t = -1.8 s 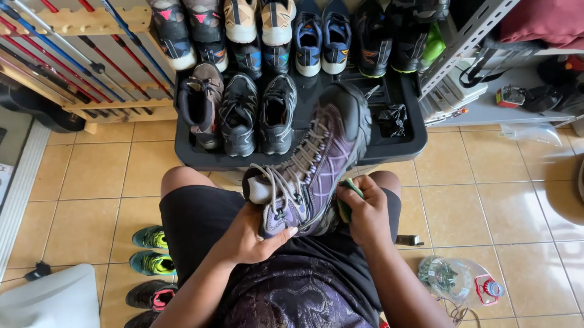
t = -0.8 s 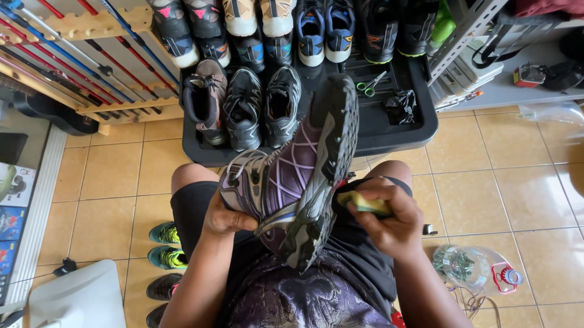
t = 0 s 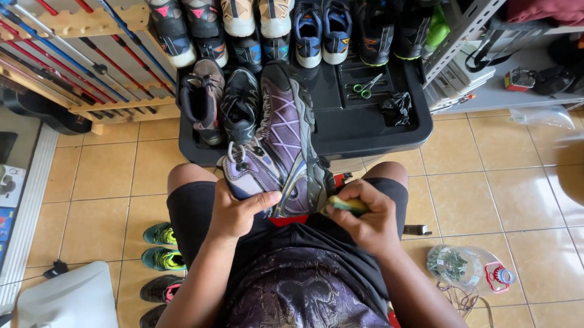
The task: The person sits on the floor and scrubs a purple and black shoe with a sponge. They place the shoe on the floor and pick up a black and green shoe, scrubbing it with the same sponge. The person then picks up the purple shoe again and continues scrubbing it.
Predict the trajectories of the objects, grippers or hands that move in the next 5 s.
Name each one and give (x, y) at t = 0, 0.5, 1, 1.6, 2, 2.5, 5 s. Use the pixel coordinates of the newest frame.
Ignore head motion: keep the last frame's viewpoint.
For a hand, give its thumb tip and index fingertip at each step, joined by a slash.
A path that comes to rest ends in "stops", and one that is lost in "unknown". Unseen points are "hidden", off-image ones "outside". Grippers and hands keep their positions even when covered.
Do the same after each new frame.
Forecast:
purple and black hiking boot: (281, 150) (278, 161) (260, 169) (120, 207) (94, 269) (218, 310) (127, 277)
yellow and green sponge: (346, 205) (338, 206) (336, 197) (325, 195) (325, 186) (323, 185) (312, 182)
left hand: (285, 190)/(275, 177) (284, 178)/(272, 171) (266, 175)/(255, 163) (160, 231)/(156, 210) (145, 267)/(122, 286) (228, 310)/(218, 314) (184, 256)/(172, 258)
right hand: (324, 208)/(333, 201) (325, 202)/(334, 199) (322, 192)/(333, 188) (321, 192)/(326, 188) (319, 182)/(325, 179) (318, 181)/(323, 176) (304, 180)/(313, 179)

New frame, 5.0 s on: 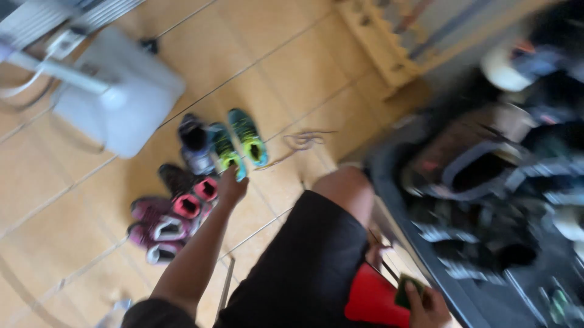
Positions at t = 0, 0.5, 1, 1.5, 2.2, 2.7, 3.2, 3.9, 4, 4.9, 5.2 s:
purple and black hiking boot: outside outside outside outside (486, 293) (382, 311) outside outside outside outside outside
yellow and green sponge: (410, 292) (416, 282) outside outside outside (496, 327) outside outside outside outside outside
left hand: (246, 176)/(236, 162) (482, 216)/(498, 212) outside outside outside outside outside outside outside outside outside
right hand: (408, 283)/(414, 289) (421, 279)/(423, 273) (518, 326)/(516, 324) outside outside outside outside outside outside outside outside

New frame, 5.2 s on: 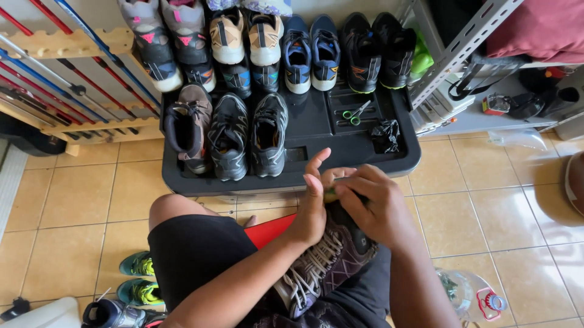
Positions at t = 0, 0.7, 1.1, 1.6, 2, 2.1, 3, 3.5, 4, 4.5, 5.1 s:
purple and black hiking boot: (330, 255) (326, 252) (320, 257) (323, 255) (326, 264) (329, 264) (332, 234) (337, 239) (323, 227) (333, 229) (349, 230)
yellow and green sponge: (333, 193) (361, 223) (334, 192) (343, 194) (335, 193) (349, 197) (350, 185) (348, 183) (349, 230) (339, 176) (348, 166)
left hand: (304, 175)/(327, 151) (304, 172)/(343, 159) (305, 170)/(349, 167) (344, 223)/(354, 181) (366, 237)/(359, 189) (370, 248)/(365, 201) (345, 199)/(325, 165) (357, 231)/(336, 170) (335, 258)/(310, 197) (346, 264)/(318, 187) (353, 274)/(335, 190)
right hand: (339, 191)/(334, 188) (364, 236)/(367, 233) (340, 205)/(338, 202) (347, 202)/(345, 192) (339, 208)/(334, 204) (355, 220)/(347, 210) (351, 196)/(353, 186) (355, 186)/(354, 176) (349, 236)/(350, 227) (344, 183)/(346, 174) (352, 169)/(353, 163)

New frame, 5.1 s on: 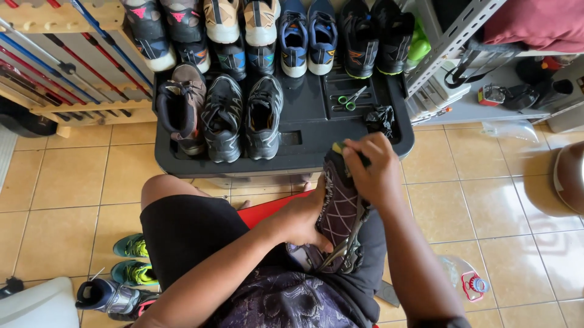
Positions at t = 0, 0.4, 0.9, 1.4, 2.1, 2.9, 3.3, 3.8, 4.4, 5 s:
purple and black hiking boot: (339, 211) (320, 211) (310, 211) (306, 212) (303, 212) (302, 215) (303, 213) (306, 216) (307, 214) (302, 216)
yellow and green sponge: (340, 149) (336, 196) (323, 189) (332, 202) (322, 200) (329, 220) (336, 225) (338, 223) (337, 219) (339, 234)
left hand: (342, 253)/(328, 173) (330, 242)/(311, 174) (315, 233)/(307, 180) (309, 234)/(301, 181) (310, 233)/(301, 184) (306, 235)/(293, 191) (311, 232)/(298, 190) (309, 232)/(293, 193) (313, 227)/(301, 192) (290, 259)/(294, 185)
right hand: (345, 152)/(345, 146) (337, 205)/(340, 197) (323, 198)/(329, 193) (332, 203)/(333, 203) (322, 204)/(326, 201) (330, 218)/(330, 211) (337, 227)/(340, 221) (335, 221)/(339, 217) (335, 217)/(339, 212) (341, 238)/(345, 231)

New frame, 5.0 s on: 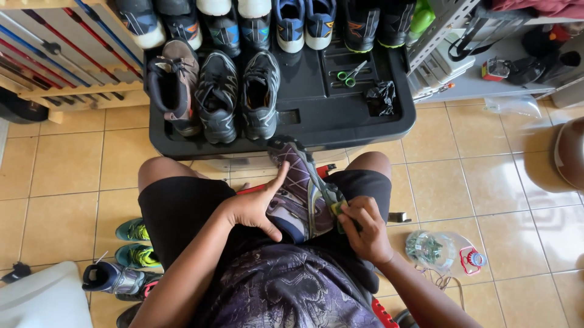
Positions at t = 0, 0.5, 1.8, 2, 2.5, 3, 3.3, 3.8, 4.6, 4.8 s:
purple and black hiking boot: (301, 193) (299, 187) (322, 181) (326, 189) (314, 185) (314, 197) (308, 194) (309, 179) (323, 192) (317, 194)
yellow and green sponge: (339, 210) (337, 204) (361, 171) (354, 169) (342, 173) (325, 176) (327, 176) (340, 156) (339, 152) (331, 149)
left hand: (289, 235)/(292, 162) (275, 203)/(295, 182) (297, 186)/(310, 167) (304, 193)/(323, 172) (294, 180)/(305, 165) (297, 195)/(306, 179) (291, 188)/(301, 174) (293, 167)/(302, 148) (297, 179)/(302, 172) (293, 178)/(296, 177)
right hand: (341, 214)/(344, 206) (339, 206)/(340, 197) (363, 166)/(363, 155) (353, 164)/(349, 157) (343, 183)/(343, 166) (322, 161)/(320, 162) (333, 166)/(330, 161) (349, 156)/(351, 139) (344, 148)/(348, 138) (339, 142)/(341, 132)

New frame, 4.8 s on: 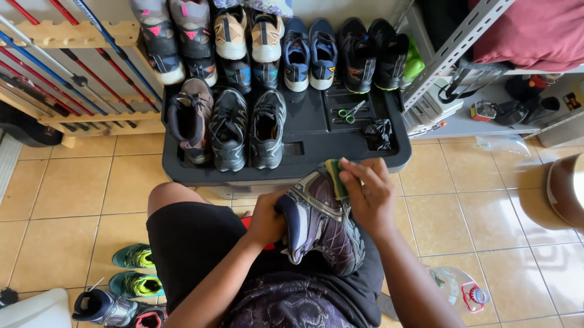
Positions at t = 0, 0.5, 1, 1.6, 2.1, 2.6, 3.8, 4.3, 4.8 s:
purple and black hiking boot: (322, 220) (324, 220) (327, 222) (327, 227) (319, 219) (308, 211) (309, 216) (305, 212) (298, 208)
yellow and green sponge: (337, 179) (344, 180) (358, 189) (343, 186) (347, 217) (336, 216) (334, 212) (355, 234) (342, 230)
left hand: (300, 205)/(303, 204) (300, 208)/(303, 206) (307, 213)/(311, 198) (306, 215)/(316, 192) (294, 204)/(300, 204) (282, 201)/(285, 204) (283, 205)/(278, 213) (284, 208)/(279, 215) (281, 209)/(277, 216)
right hand: (343, 172)/(345, 163) (350, 177)/(355, 170) (359, 185)/(362, 176) (343, 180)/(342, 176) (346, 217)/(349, 208) (335, 215)/(337, 208) (337, 213)/(335, 205) (356, 243)/(356, 232) (343, 238)/(343, 230)

